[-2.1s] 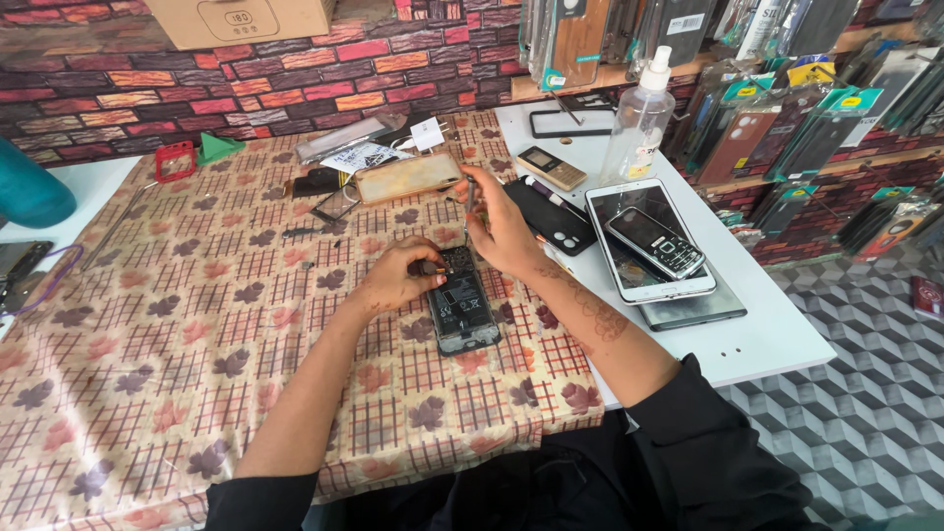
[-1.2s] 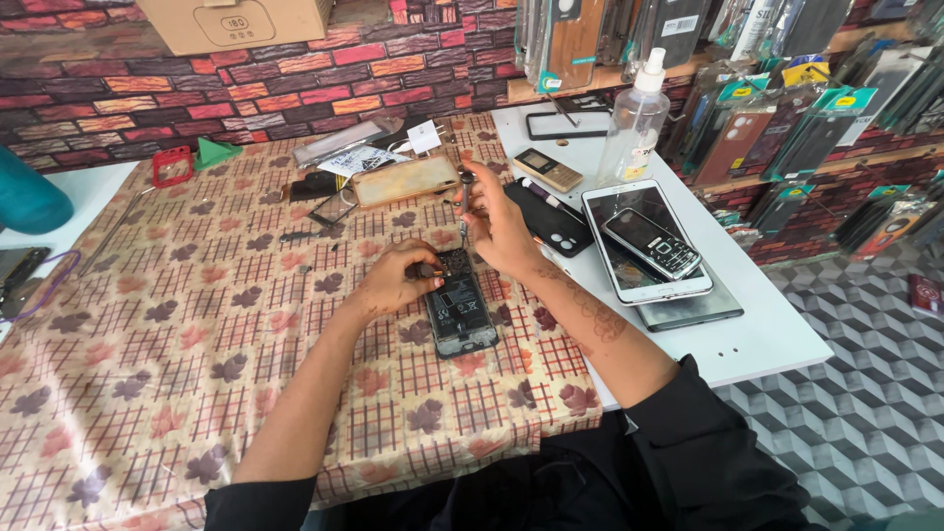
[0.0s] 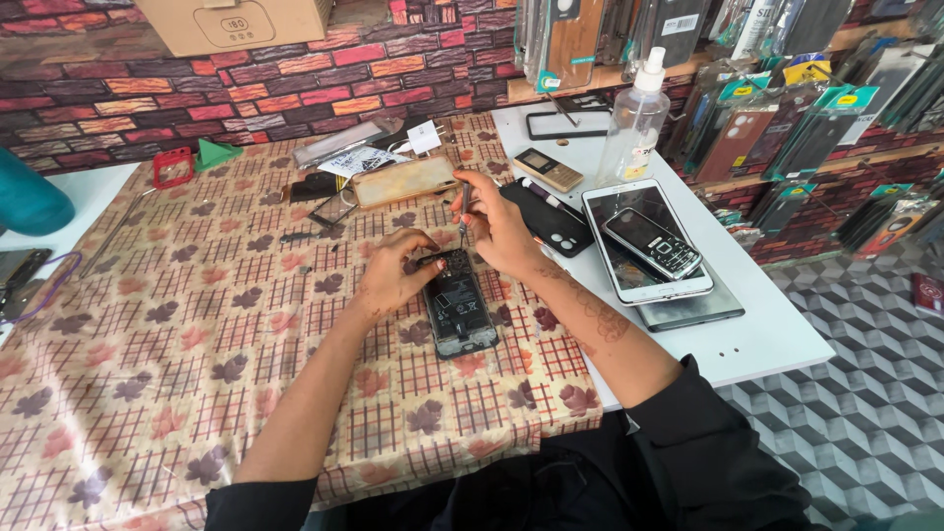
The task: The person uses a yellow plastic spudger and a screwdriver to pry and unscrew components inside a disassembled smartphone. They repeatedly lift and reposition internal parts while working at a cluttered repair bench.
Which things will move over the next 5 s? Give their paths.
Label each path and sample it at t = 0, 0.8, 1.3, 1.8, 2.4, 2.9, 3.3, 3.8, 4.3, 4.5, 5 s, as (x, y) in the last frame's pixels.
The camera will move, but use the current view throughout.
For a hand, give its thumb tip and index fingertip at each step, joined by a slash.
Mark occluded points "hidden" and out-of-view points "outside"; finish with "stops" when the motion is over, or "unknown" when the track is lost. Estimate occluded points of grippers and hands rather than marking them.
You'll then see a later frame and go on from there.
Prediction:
left hand: (439, 268)/(431, 250) (437, 269)/(431, 255) (438, 270)/(435, 256) (439, 274)/(437, 256) (450, 268)/(454, 256) (451, 269)/(457, 252) (449, 268)/(453, 248) (447, 266)/(447, 246) (443, 267)/(439, 259) (428, 266)/(427, 260) (407, 269)/(407, 258)

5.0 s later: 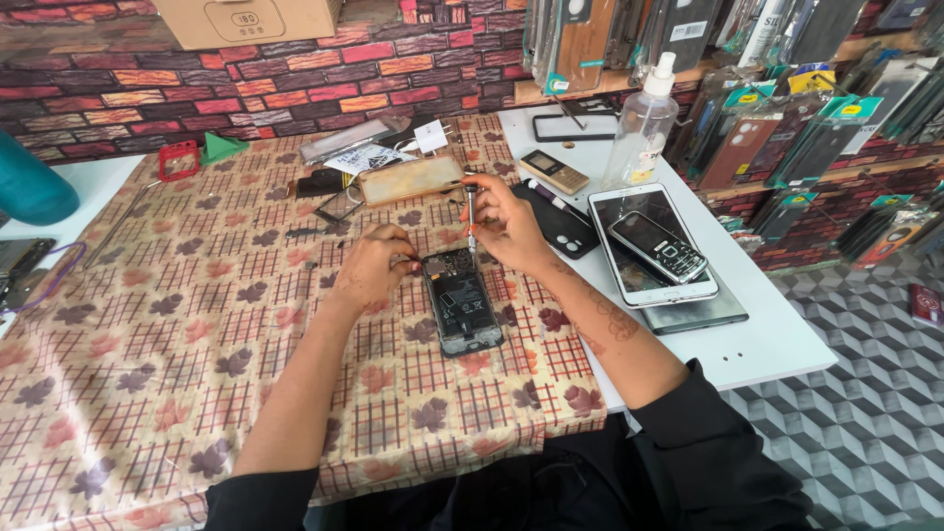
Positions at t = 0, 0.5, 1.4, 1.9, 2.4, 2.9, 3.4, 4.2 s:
left hand: (413, 267)/(412, 256) (410, 270)/(405, 264) (441, 353)/(449, 255) (447, 335)/(447, 245) (443, 340)/(453, 250) (431, 288)/(418, 240) (432, 279)/(418, 248) (444, 317)/(436, 250)

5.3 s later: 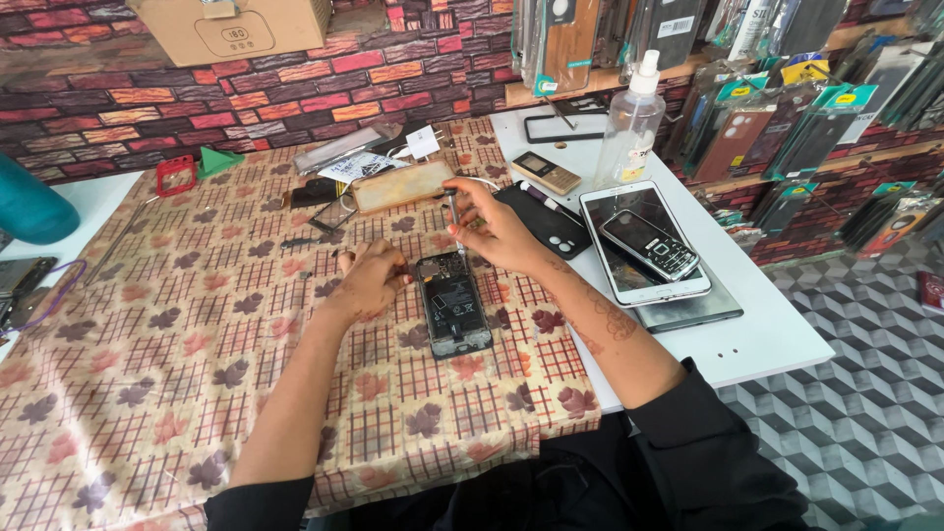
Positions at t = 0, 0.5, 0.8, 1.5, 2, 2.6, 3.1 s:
left hand: (406, 281)/(404, 270) (404, 303)/(399, 291) (401, 297)/(398, 283) (402, 296)/(396, 284) (401, 297)/(396, 282) (429, 282)/(423, 266) (449, 295)/(440, 266)

